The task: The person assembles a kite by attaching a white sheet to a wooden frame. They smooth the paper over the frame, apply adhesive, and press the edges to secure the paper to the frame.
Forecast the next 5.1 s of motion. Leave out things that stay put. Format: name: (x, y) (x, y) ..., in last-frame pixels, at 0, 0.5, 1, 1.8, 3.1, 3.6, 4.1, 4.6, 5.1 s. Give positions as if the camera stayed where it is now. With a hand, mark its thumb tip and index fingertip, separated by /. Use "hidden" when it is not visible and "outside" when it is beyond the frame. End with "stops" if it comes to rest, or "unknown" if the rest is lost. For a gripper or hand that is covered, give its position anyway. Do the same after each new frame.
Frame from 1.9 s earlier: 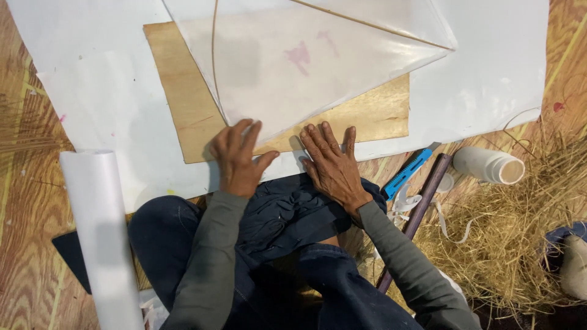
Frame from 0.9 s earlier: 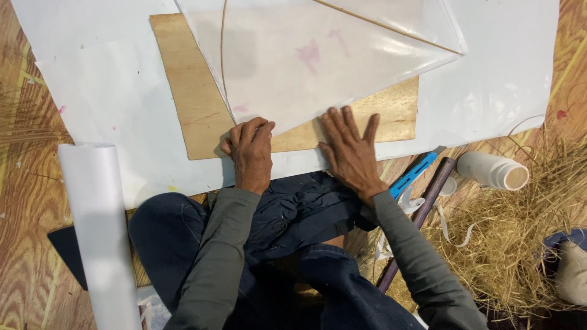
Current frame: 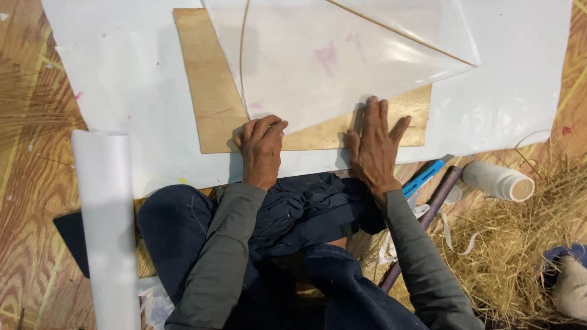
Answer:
white kite with wooden frame: (330, 44) (332, 47) (332, 48) (331, 45) (330, 35) (330, 32) (324, 26) (302, 30) (282, 35)
left hand: (283, 132)/(284, 126) (263, 143)/(257, 128) (254, 137)/(255, 129) (261, 140)/(236, 113) (258, 133)/(234, 112) (258, 136)/(233, 116) (257, 137)/(235, 115) (232, 137)/(222, 120) (250, 131)/(203, 112)
right hand: (346, 131)/(365, 100) (275, 167)/(277, 135) (275, 148)/(278, 116) (356, 52)/(377, 21) (264, 91)/(266, 50) (262, 101)/(257, 60) (459, 28)/(487, 5) (440, 74)/(467, 56) (307, 85)/(319, 55)

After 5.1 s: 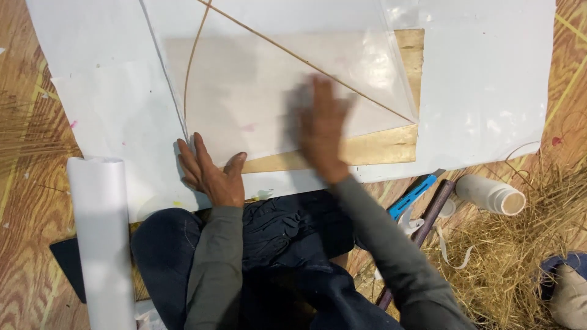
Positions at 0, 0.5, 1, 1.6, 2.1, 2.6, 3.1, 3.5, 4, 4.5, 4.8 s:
white kite with wooden frame: (271, 62) (267, 62) (268, 54) (271, 61) (269, 74) (270, 75) (270, 72) (273, 70) (289, 78) stops
left hand: (243, 153)/(196, 137) (244, 153)/(193, 138) (246, 155)/(195, 139) (233, 152)/(191, 139) (226, 151)/(189, 139) (225, 152)/(190, 140) (223, 153)/(189, 142) (218, 154)/(182, 146) (301, 201)/(295, 193) (325, 196)/(319, 191) (322, 201)/(314, 189)
right hand: (297, 109)/(307, 82) (314, 95)/(321, 68) (405, 81)/(418, 50) (427, 121)/(444, 107) (416, 122)/(435, 110) (419, 129)/(434, 117) (407, 129)/(423, 111) (392, 153)/(403, 138) (332, 211)/(337, 194) (335, 214)/(338, 193) (346, 205)/(357, 184)

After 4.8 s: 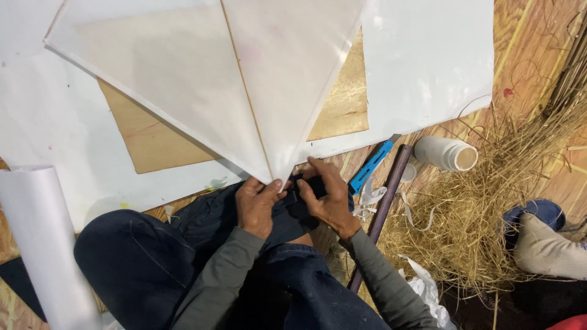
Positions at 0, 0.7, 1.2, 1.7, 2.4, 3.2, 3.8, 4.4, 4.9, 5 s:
white kite with wooden frame: (225, 53) (212, 57) (194, 60) (211, 50) (214, 50) (218, 50) (218, 49) stops
left hand: (282, 182)/(274, 171) (196, 203)/(192, 185) (158, 196)/(161, 185) (143, 164)/(126, 165) (291, 132)/(295, 115) (304, 119)/(310, 116) (308, 113)/(304, 118) (304, 112)/(297, 116) stops
right hand: (302, 182)/(309, 158) (292, 130)/(284, 114) (325, 100)/(323, 88) (332, 106)/(330, 94) (321, 112)/(315, 98) (346, 110)/(358, 86) (352, 105)/(359, 83) (349, 101)/(378, 62) (361, 96)/(391, 69) (361, 101)/(386, 76)

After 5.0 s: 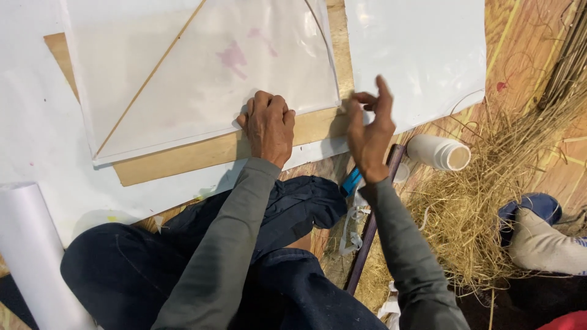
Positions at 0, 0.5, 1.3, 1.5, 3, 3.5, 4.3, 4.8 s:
left hand: (290, 112)/(285, 119) (300, 123)/(294, 113) (309, 127)/(330, 112) (307, 128)/(331, 112) (295, 131)/(305, 120) (324, 151)/(322, 131) (301, 187)/(292, 195) (292, 191)/(291, 198)
right hand: (350, 104)/(375, 78) (342, 111)/(364, 86) (343, 114)/(353, 92) (344, 114)/(354, 92) (347, 114)/(363, 87) (340, 156)/(340, 135) (310, 221)/(304, 217) (317, 249)/(326, 256)

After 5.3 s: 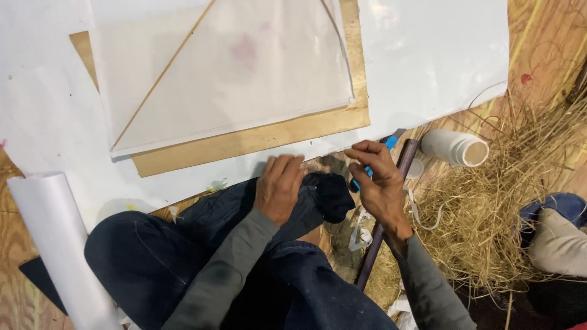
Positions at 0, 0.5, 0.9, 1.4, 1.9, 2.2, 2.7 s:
left hand: (306, 171)/(305, 160) (316, 117)/(319, 105) (324, 120)/(335, 109) (337, 134)/(340, 136) (288, 223)/(314, 201) (305, 194)/(300, 190) (324, 120)/(319, 110)
right hand: (349, 168)/(345, 152) (354, 117)/(361, 91) (344, 149)/(356, 98) (335, 170)/(335, 117) (369, 122)/(392, 87) (359, 108)/(362, 75) (354, 99)/(350, 76)

